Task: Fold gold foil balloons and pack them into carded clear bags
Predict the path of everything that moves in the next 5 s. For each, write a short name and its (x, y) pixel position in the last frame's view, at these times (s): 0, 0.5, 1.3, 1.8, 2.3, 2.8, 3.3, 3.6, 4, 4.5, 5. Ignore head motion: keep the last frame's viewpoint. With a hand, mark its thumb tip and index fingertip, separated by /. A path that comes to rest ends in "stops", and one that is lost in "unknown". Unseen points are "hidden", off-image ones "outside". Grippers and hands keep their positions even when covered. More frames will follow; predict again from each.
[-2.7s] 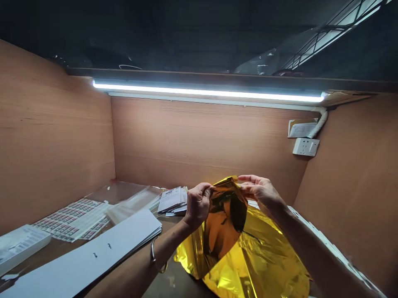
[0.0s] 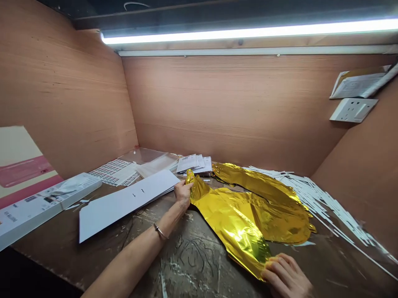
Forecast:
gold foil balloon: (231, 222) (237, 228) (228, 232) (230, 236) (232, 240) (227, 224) (213, 215) (205, 216) (207, 213) stops
left hand: (197, 180)/(195, 181) (251, 259)/(244, 255) (240, 267)/(239, 249) (238, 293)/(231, 262) (237, 280)/(235, 251) (231, 277)/(232, 241) (201, 225)/(210, 227) (188, 228)/(200, 226) (194, 228)/(199, 213) (192, 214)/(196, 214) (201, 223)/(204, 217)
right hand: (272, 277)/(262, 276) (269, 275)/(257, 275) (217, 223)/(210, 218) (220, 221)/(216, 216) (209, 230)/(205, 224) (236, 263)/(223, 249) (227, 233)/(216, 230) (218, 233)/(211, 233) (219, 222)/(216, 221) (219, 218)/(218, 216) unknown

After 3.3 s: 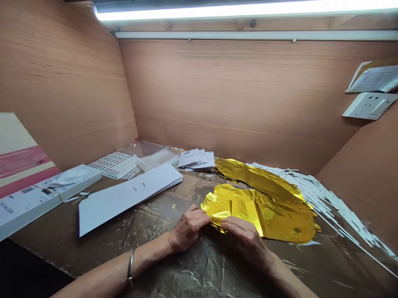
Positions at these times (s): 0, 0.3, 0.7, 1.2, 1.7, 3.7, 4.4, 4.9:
gold foil balloon: (216, 212) (208, 212) (210, 210) (210, 211) (212, 210) hidden (214, 233) (216, 235)
white printed packaging card: (133, 190) (133, 190) (133, 190) (133, 190) (133, 190) (135, 186) (191, 212) (211, 212)
left hand: (204, 221)/(213, 223) (191, 224)/(203, 222) (196, 224)/(202, 209) (195, 210)/(198, 209) (204, 219)/(207, 213) (121, 203)/(126, 203) (165, 199)/(153, 183) (200, 220)/(201, 198)
right hand: (231, 231)/(220, 227) (222, 230)/(214, 230) (223, 218)/(219, 218) (223, 215)/(221, 212) unknown

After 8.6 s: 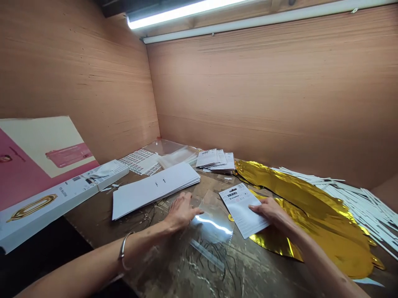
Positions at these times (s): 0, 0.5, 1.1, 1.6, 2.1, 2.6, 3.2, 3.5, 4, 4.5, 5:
white printed packaging card: (245, 209) (256, 206) (232, 264) (230, 237) (223, 213) (225, 207) (221, 189) (222, 198) (222, 195) stops
clear plastic bag: (210, 230) (213, 207) (214, 215) (221, 207) (223, 215) (225, 210) (221, 192) (223, 202) (223, 200) (223, 200) (225, 197)
white plastic straw: hidden hidden hidden hidden hidden hidden hidden hidden hidden outside (260, 217)
left hand: (204, 212)/(195, 200) (207, 208)/(206, 209) (209, 204)/(204, 209) (209, 205)/(203, 208) (215, 203)/(216, 201) (212, 219)/(214, 218) (216, 207)/(213, 207) (224, 218)/(219, 201) (222, 215)/(222, 207) (219, 212)/(221, 208) (224, 209)/(222, 210)
right hand: (249, 207)/(253, 213) (259, 206)/(259, 210) (242, 258)/(242, 262) (240, 230)/(235, 232) (243, 205)/(239, 202) (233, 222)/(231, 221) (232, 208)/(233, 204) (316, 202)/(322, 197) unknown

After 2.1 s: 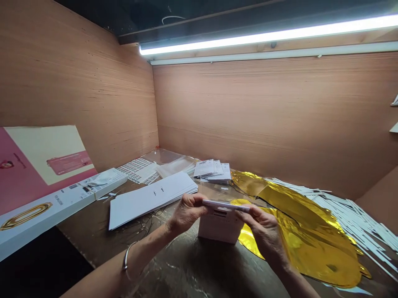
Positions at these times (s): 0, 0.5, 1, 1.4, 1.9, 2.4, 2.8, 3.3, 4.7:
white printed packaging card: (221, 220) (223, 216) (219, 197) (221, 207) (221, 204) (220, 205) (222, 202) (215, 212) (216, 215)
clear plastic bag: (221, 222) (223, 218) (219, 200) (222, 211) (222, 209) (221, 209) (223, 206) (217, 216) (217, 222)
white plastic straw: hidden hidden hidden hidden hidden (379, 235) (255, 225) (233, 230) hidden
left hand: (214, 210)/(215, 208) (211, 227)/(213, 226) (214, 215)/(211, 216) (222, 227)/(217, 210) (220, 224)/(219, 217) (217, 221)/(218, 218) (222, 217)/(220, 219) (223, 232)/(217, 227) (222, 237)/(225, 224)
right hand: (239, 212)/(236, 210) (231, 230)/(228, 229) (229, 216)/(230, 213) (307, 211)/(312, 206) unknown

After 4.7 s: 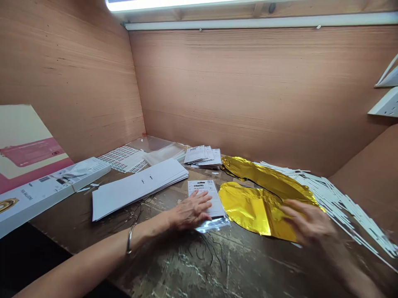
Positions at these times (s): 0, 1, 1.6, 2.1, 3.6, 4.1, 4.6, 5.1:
white printed packaging card: (206, 199) (206, 203) (206, 202) (200, 156) (194, 153) stops
clear plastic bag: (207, 204) (206, 206) (206, 204) (200, 157) (194, 153) stops
gold foil balloon: (266, 211) (266, 211) (266, 211) (266, 211) (262, 211) (268, 209) (268, 210) (285, 202)
left hand: (211, 218)/(215, 206) (197, 256)/(209, 215) (198, 217)/(196, 222) (192, 162)/(190, 161) (297, 210)/(291, 196) (286, 199)/(287, 204) (288, 198)/(287, 202) (302, 184)/(300, 183)

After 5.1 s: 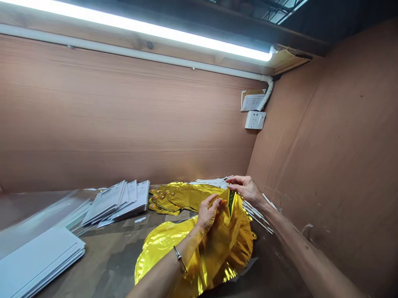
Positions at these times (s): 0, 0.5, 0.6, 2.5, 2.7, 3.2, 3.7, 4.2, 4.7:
gold foil balloon: (202, 244) (185, 246) (180, 245) hidden outside outside outside outside outside
left hand: (222, 202)/(223, 199) (190, 178)/(192, 182) (181, 173)/(183, 176) (73, 241)/(82, 235) (88, 234)/(91, 230) outside outside outside outside
right hand: (228, 185)/(225, 182) (204, 166)/(202, 162) (200, 160)/(199, 159) unknown

